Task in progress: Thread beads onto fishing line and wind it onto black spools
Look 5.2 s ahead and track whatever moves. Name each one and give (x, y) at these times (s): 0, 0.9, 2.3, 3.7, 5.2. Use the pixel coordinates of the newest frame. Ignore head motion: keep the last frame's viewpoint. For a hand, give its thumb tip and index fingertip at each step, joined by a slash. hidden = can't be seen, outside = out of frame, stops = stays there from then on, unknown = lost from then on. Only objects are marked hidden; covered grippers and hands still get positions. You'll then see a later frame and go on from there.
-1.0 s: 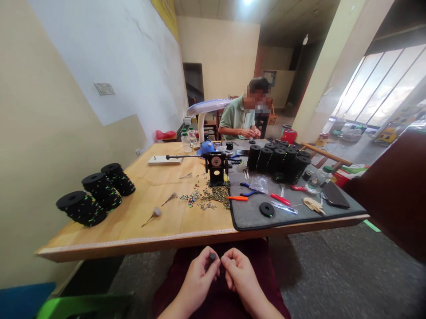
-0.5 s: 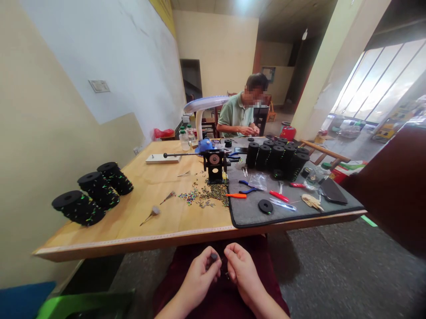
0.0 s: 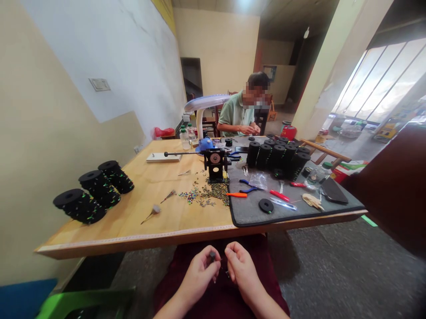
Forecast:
dark bundle of bead threading wires: (212, 256) (203, 252) (184, 213) stops
left hand: (223, 263)/(219, 262) (215, 248)/(216, 250) (226, 238)/(223, 243) (223, 241)/(221, 248) (210, 242)/(209, 252)
right hand: (226, 245)/(227, 255) (222, 266)/(226, 269) (232, 245)/(224, 251) (220, 246)/(216, 240) (207, 252)/(215, 259)

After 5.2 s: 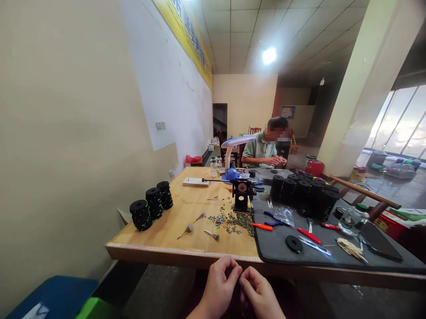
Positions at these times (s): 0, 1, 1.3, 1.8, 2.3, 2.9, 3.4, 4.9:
gray fanned bundle of threading wires: (188, 229) (219, 267) (233, 281) (233, 285) (234, 286) (228, 286) (224, 282) (229, 287)
left hand: (240, 266)/(239, 277) (223, 277)/(222, 270) (240, 293)/(239, 289) (240, 294)/(240, 288) (241, 293)/(241, 292) (240, 291)/(238, 294) (233, 285)/(229, 292) (242, 291)/(239, 296)
right hand: (238, 275)/(244, 288) (241, 272)/(243, 283) (241, 276)/(245, 288) (240, 278)/(243, 289) (237, 279)/(242, 291) (237, 282)/(242, 293) (235, 288)/(240, 301) (236, 284)/(239, 294)

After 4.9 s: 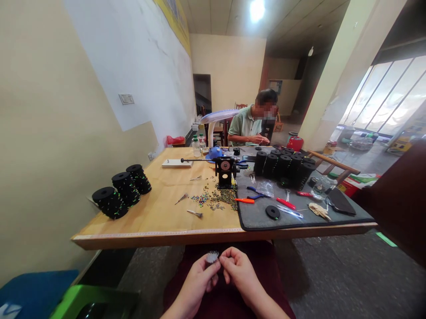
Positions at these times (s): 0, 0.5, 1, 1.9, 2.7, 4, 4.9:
gray fanned bundle of threading wires: (212, 258) (214, 258) (206, 261) (198, 242) (195, 228) (170, 214) (170, 214)
left hand: (224, 260)/(222, 264) (225, 261)/(222, 265) (223, 259)/(220, 267) (213, 244)/(208, 248) (212, 228)/(207, 234) (233, 236)/(235, 241) (236, 246)/(232, 252)
right hand: (219, 255)/(222, 262) (221, 251)/(225, 260) (222, 252)/(226, 259) (230, 255)/(229, 261) (226, 243)/(230, 250) (238, 249)/(235, 257) (276, 229)/(272, 228)

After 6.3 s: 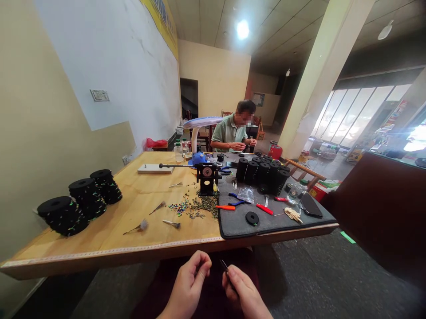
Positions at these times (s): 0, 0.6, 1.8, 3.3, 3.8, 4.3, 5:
silver thread snips: (226, 268) (226, 267) (266, 218) stops
left hand: (212, 262)/(208, 273) (216, 264)/(211, 275) (204, 248)/(202, 257) (175, 268)/(177, 251) (172, 267)/(174, 250) (171, 268)/(175, 245) (173, 262)/(176, 244)
right hand: (230, 266)/(225, 285) (229, 266)/(229, 284) (220, 242)/(213, 246) (187, 236)/(187, 241) (188, 235)/(188, 241) (190, 238)/(189, 243) (204, 237)/(201, 240)

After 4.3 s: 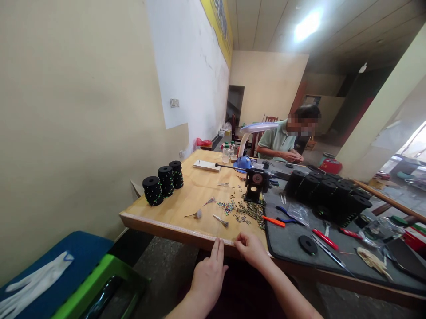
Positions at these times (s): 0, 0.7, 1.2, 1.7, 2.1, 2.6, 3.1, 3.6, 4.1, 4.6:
fishing line with small beads: hidden hidden hidden hidden hidden (257, 265) (260, 270) (262, 272) (262, 270) (262, 269)
left hand: (219, 265)/(223, 243) (221, 259)/(224, 243) (221, 259)/(223, 243) (222, 259)/(223, 243) (239, 251)/(241, 242) (256, 260)/(251, 267) (258, 270)/(256, 275) (259, 271)/(255, 277) (264, 272)/(258, 280) (263, 271)/(255, 279)
right hand: (237, 242)/(236, 246) (251, 247)/(247, 249) (252, 247)/(249, 249) (254, 247)/(251, 250) (253, 251)/(252, 255) (266, 271)/(258, 266) (267, 271)/(262, 274) (268, 272)/(263, 277) (270, 267)/(264, 275) (279, 278)/(274, 278)

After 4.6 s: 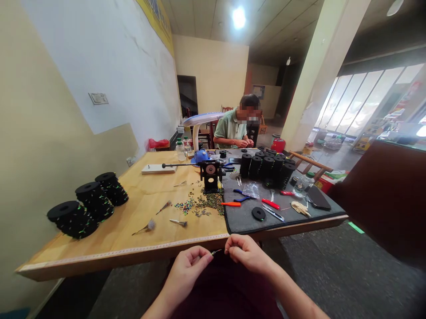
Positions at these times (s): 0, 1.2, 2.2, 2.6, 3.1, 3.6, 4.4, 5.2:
fishing line with small beads: (216, 252) (217, 254) (219, 253) (217, 255) (218, 257) (219, 259) stops
left hand: (214, 254)/(211, 264) (213, 256)/(210, 265) (215, 256)/(212, 264) (214, 257)/(211, 265) (217, 259)/(212, 267) (216, 259)/(212, 267) (216, 262)/(212, 269) (218, 264)/(214, 271)
right hand: (232, 253)/(227, 255) (226, 254)/(224, 258) (233, 251)/(226, 250) (229, 253)/(222, 257) (231, 255)/(229, 261) (233, 257)/(231, 262) (227, 257)/(225, 265) (226, 262)/(225, 267)

